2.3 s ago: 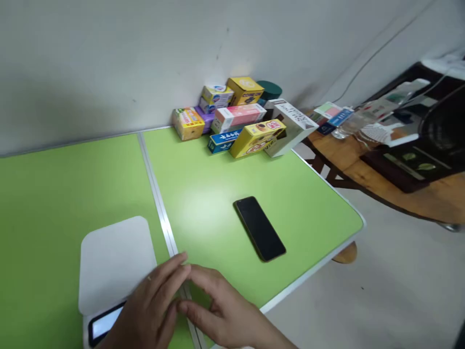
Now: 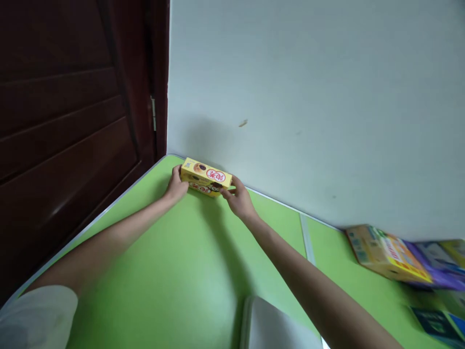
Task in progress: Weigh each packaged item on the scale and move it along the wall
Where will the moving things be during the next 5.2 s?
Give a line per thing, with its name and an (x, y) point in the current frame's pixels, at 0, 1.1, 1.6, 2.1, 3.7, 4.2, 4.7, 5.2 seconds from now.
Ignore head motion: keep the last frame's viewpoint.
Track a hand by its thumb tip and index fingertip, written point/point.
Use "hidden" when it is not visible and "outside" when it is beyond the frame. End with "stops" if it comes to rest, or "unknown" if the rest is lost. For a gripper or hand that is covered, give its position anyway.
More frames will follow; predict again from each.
yellow biscuit box: (206, 178) (189, 148) stops
blue toothpaste box: (440, 325) (440, 325) (440, 325) (440, 325) outside outside (244, 194) (233, 174)
left hand: (187, 184)/(184, 165) (195, 197)/(201, 179) unknown
right hand: (219, 187)/(222, 175) (213, 201)/(206, 199) unknown

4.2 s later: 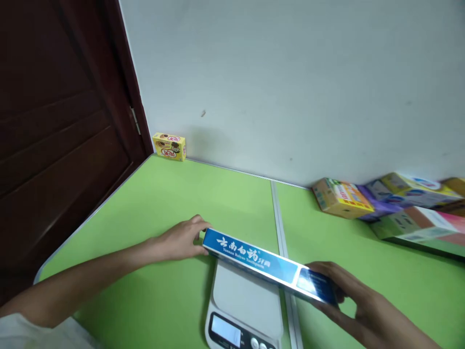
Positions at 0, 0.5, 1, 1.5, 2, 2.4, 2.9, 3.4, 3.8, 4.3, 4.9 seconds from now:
blue toothpaste box: (269, 267) (219, 172) (211, 159) (210, 160) stops
pink toothpaste box: (430, 223) (430, 223) (430, 223) (430, 223) (430, 223) (430, 223) (430, 223) (430, 223) outside outside (282, 288)
left hand: (207, 251)/(213, 232) (193, 174)/(189, 160) (202, 169)/(194, 155) (190, 167)/(178, 150) (211, 200)/(218, 186) (283, 296)/(317, 309) outside (456, 245)/(458, 213) (449, 226)/(454, 208) (441, 257)/(433, 231) (243, 287)/(254, 256)
right hand: (308, 290)/(302, 272) (239, 179)/(239, 171) (227, 167)/(232, 158) (228, 168)/(229, 163) (230, 212)/(225, 202) (284, 333)/(278, 319) outside outside outside outside (334, 294)/(308, 283)

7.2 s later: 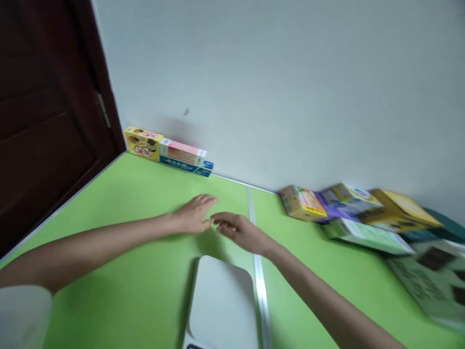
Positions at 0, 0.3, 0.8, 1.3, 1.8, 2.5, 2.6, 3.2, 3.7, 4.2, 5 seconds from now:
light green toothpaste box: (367, 236) (367, 236) (367, 236) (381, 233) (334, 287) (248, 296) (249, 296) (210, 205) (180, 168) (181, 167) (177, 166)
left hand: (207, 220)/(218, 202) (291, 336)/(326, 345) (393, 309)/(405, 305) (367, 238)/(372, 223) (329, 287)/(330, 266) (196, 290)/(204, 255) (198, 291)/(205, 258) (177, 200)/(180, 189) (162, 166)/(161, 158) (164, 166)/(160, 156) outside
right hand: (217, 228)/(208, 222) outside/(273, 346) (414, 336)/(419, 328) (412, 309)/(398, 294) (420, 327)/(383, 316) (296, 332)/(287, 299) (298, 335)/(289, 301) (234, 219)/(236, 208) (194, 175)/(198, 170) (195, 174)/(200, 172) outside

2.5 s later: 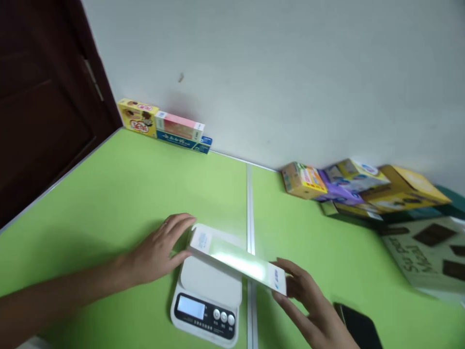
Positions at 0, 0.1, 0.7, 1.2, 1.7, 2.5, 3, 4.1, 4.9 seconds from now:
light green toothpaste box: (237, 259) (238, 259) (204, 177) (178, 144) (179, 143) (175, 138) stops
black toothpaste box: (352, 213) (352, 213) (352, 213) (352, 213) (352, 213) (352, 213) (352, 213) (333, 243) (219, 252)
left hand: (187, 252)/(196, 222) (189, 252)/(197, 225) (171, 172)/(175, 162) (160, 142)/(159, 133) (162, 142)/(157, 131) outside (375, 286)/(350, 276) (334, 242)/(339, 229) (192, 253)/(188, 211)
right hand: (277, 288)/(274, 262) (279, 290)/(276, 264) (228, 190)/(232, 181) (192, 150)/(197, 146) (193, 150)/(199, 148) outside (386, 296)/(374, 286) (363, 264)/(359, 237) (269, 263)/(257, 249)

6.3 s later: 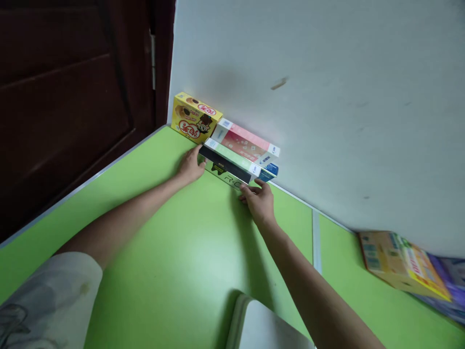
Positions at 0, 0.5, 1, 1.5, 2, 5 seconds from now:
left hand: (202, 163)/(202, 146) (202, 164)/(202, 144) (235, 260)/(240, 235) unknown
right hand: (239, 184)/(249, 179) (240, 185)/(248, 177) (274, 282)/(266, 271) unknown

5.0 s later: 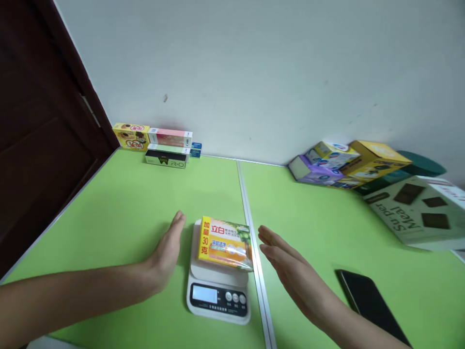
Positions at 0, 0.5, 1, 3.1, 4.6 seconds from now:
yellow-orange wrapped soap bar: (225, 243) (226, 242) (216, 230) (126, 145) (128, 147)
right hand: (259, 241)/(256, 225) (230, 238)/(227, 234) (213, 228)/(221, 211) (137, 152)/(140, 140) (171, 161)/(172, 152)

